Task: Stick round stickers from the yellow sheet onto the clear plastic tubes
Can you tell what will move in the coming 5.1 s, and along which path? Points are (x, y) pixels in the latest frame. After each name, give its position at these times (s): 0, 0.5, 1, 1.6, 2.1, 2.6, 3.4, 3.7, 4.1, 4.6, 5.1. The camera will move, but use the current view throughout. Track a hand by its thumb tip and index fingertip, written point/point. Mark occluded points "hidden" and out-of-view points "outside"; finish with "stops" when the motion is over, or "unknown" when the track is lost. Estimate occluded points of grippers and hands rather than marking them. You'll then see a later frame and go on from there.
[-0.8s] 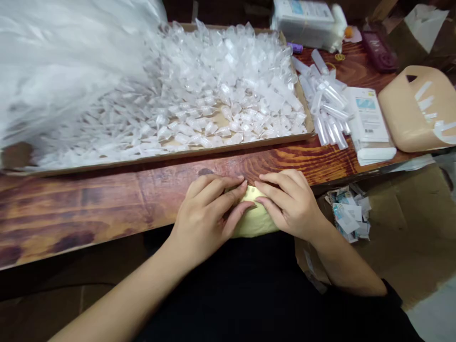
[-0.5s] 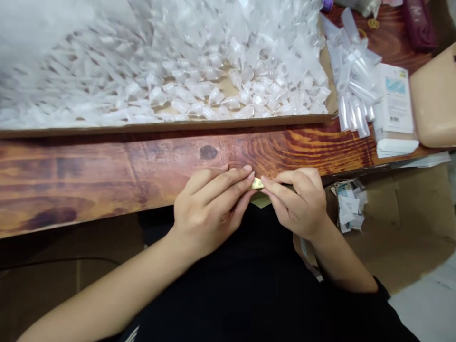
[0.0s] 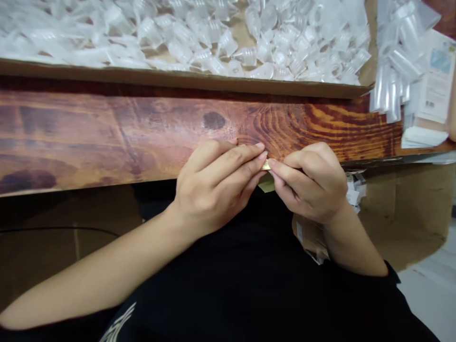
yellow sticker sheet: (267, 176) (264, 178) (264, 178) (281, 175) (296, 159) (297, 132) stops
clear plastic tube: hidden hidden hidden hidden hidden hidden hidden (237, 186) hidden hidden (196, 182)
left hand: (262, 172)/(272, 162) (262, 174)/(274, 166) (263, 171)/(272, 165) (277, 167)/(283, 132) (266, 70)/(266, 90) outside (304, 153)/(346, 145) unknown
right hand: (276, 173)/(266, 173) (272, 174)/(275, 182) (274, 172)/(272, 178) (291, 186)/(281, 181) (318, 158)/(303, 156) (346, 135)/(337, 122) unknown

